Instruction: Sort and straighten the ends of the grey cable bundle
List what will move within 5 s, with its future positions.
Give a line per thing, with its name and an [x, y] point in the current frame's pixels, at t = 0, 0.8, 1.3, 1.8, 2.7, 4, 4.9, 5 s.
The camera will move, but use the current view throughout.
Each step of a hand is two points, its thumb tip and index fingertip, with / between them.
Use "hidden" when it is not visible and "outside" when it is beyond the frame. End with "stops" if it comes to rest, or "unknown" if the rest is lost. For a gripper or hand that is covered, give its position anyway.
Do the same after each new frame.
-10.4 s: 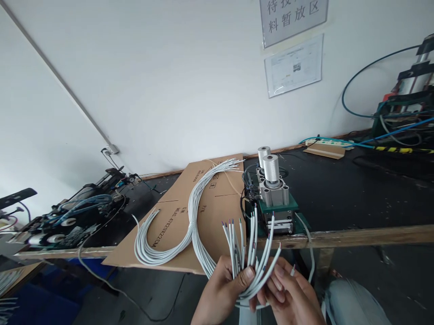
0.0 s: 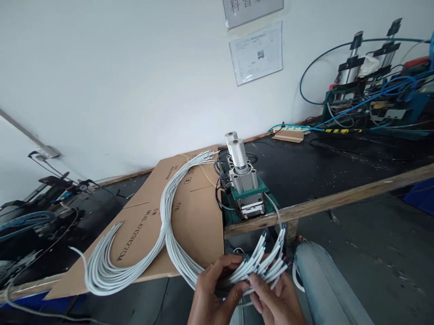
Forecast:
left hand: [246, 279]/[242, 264] [246, 276]/[243, 277] [245, 272]/[238, 277] [243, 272]/[236, 276] [260, 294]/[246, 266] [245, 273]/[245, 281] [242, 273]/[244, 275] [243, 273]/[244, 278]
right hand: [253, 273]/[255, 271] [255, 271]/[254, 270] [254, 271]/[256, 265] [256, 271]/[256, 265] [265, 280]/[261, 266] [259, 274]/[254, 266] [252, 266]/[254, 265] [250, 269]/[253, 266]

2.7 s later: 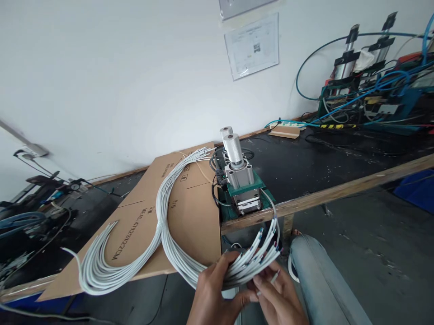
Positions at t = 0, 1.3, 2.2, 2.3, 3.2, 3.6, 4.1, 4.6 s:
left hand: [256, 288]/[242, 262] [241, 268]/[242, 276] [239, 269]/[240, 270] [239, 268]/[240, 273] [237, 263]/[241, 266] [234, 270]/[242, 271] [231, 267]/[240, 271] [234, 269]/[243, 273]
right hand: [261, 274]/[257, 260] [255, 269]/[250, 261] [248, 261]/[251, 260] [246, 264]/[249, 261] [247, 270]/[246, 267] [248, 267]/[245, 262] [245, 265]/[244, 261] [244, 265]/[243, 266]

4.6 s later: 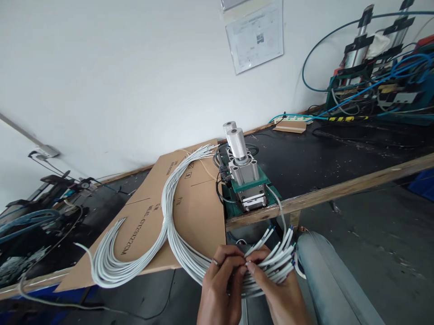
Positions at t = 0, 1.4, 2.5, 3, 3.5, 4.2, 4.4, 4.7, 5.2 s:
left hand: [239, 266]/[248, 269] [244, 266]/[251, 267] [239, 262]/[243, 272] [239, 258]/[240, 264] [240, 271]/[244, 275] [241, 271]/[245, 278] [240, 267]/[245, 274] [239, 266]/[244, 272] [237, 265]/[243, 271]
right hand: [250, 261]/[248, 262] [251, 267]/[249, 266] [248, 272]/[246, 278] [249, 266]/[246, 258] [250, 270]/[244, 263] [253, 267]/[250, 274] stops

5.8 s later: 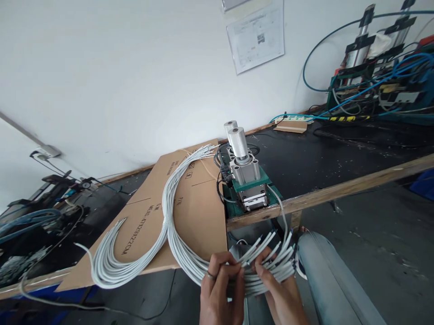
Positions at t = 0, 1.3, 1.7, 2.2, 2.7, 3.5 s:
left hand: [233, 269]/[242, 276] [245, 264]/[254, 274] [239, 263]/[247, 269] [238, 265]/[248, 262] [241, 268]/[248, 272] [241, 270]/[247, 270]
right hand: [259, 265]/[256, 272] [255, 270]/[256, 261] [260, 263]/[259, 260] [251, 266]/[246, 264] [251, 268]/[248, 268] [246, 271]/[244, 271]

